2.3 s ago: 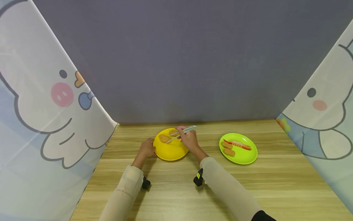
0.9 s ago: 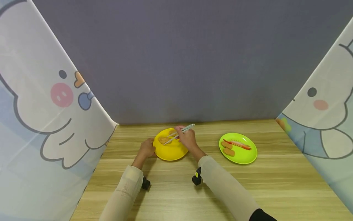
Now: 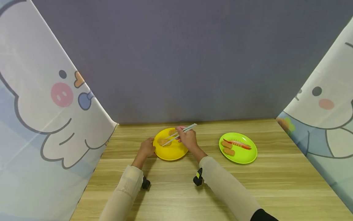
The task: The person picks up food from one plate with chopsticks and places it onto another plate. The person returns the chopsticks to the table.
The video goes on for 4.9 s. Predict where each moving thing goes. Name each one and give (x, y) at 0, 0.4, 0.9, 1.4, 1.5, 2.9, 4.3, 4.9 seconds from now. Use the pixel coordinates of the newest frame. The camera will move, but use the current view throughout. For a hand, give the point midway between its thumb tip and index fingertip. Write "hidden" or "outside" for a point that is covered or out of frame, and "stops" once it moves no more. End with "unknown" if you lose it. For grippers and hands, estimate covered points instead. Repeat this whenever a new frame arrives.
pair of pale green chopsticks: (180, 133) (181, 134) (183, 134) (189, 133) (190, 133) (223, 132) (269, 145) (273, 149)
toy fried chicken drumstick: (164, 142) (164, 143) (165, 142) (170, 140) (171, 140) (195, 136) (235, 146) (240, 149)
right hand: (176, 129) (176, 130) (178, 130) (186, 128) (187, 128) (222, 127) (270, 140) (275, 144)

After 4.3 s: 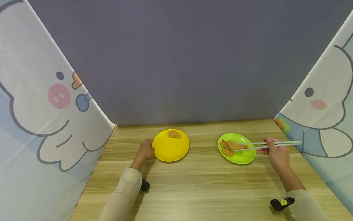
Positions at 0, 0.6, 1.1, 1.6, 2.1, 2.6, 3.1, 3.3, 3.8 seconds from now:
pair of pale green chopsticks: (268, 145) (272, 149) (272, 149) (274, 144) (260, 136) (242, 132) (225, 129) (218, 128) (204, 127)
toy fried chicken drumstick: (234, 146) (239, 149) stops
right hand: (269, 140) (274, 144) (275, 144) (275, 138) (260, 131) (241, 127) (224, 123) (218, 123) (201, 123)

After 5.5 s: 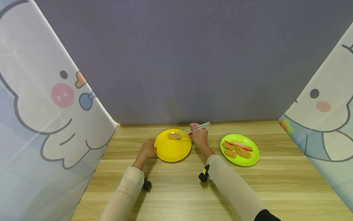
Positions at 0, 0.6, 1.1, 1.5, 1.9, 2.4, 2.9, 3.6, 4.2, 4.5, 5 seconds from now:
pair of pale green chopsticks: (192, 130) (190, 130) (190, 130) (191, 130) (193, 130) (200, 129) (212, 129) (233, 130) (250, 133) (259, 135) (265, 138)
toy fried chicken wing: (174, 136) (173, 136) (173, 137) (173, 137) (174, 136) (179, 134) (188, 134) (206, 131) (222, 132) (229, 133) (236, 135)
right hand: (190, 125) (187, 126) (187, 126) (188, 126) (191, 125) (198, 124) (212, 125) (234, 125) (253, 128) (261, 130) (269, 133)

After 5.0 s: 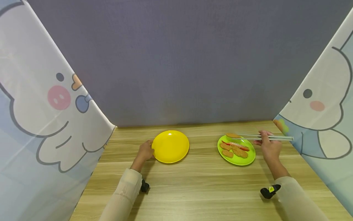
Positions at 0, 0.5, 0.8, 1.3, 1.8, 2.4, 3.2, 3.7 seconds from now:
pair of pale green chopsticks: (261, 138) (263, 140) (264, 141) (265, 141) (264, 138) (250, 138) (218, 157) (212, 165)
right hand: (265, 133) (266, 135) (267, 136) (268, 135) (266, 132) (246, 135) (212, 159) (207, 169)

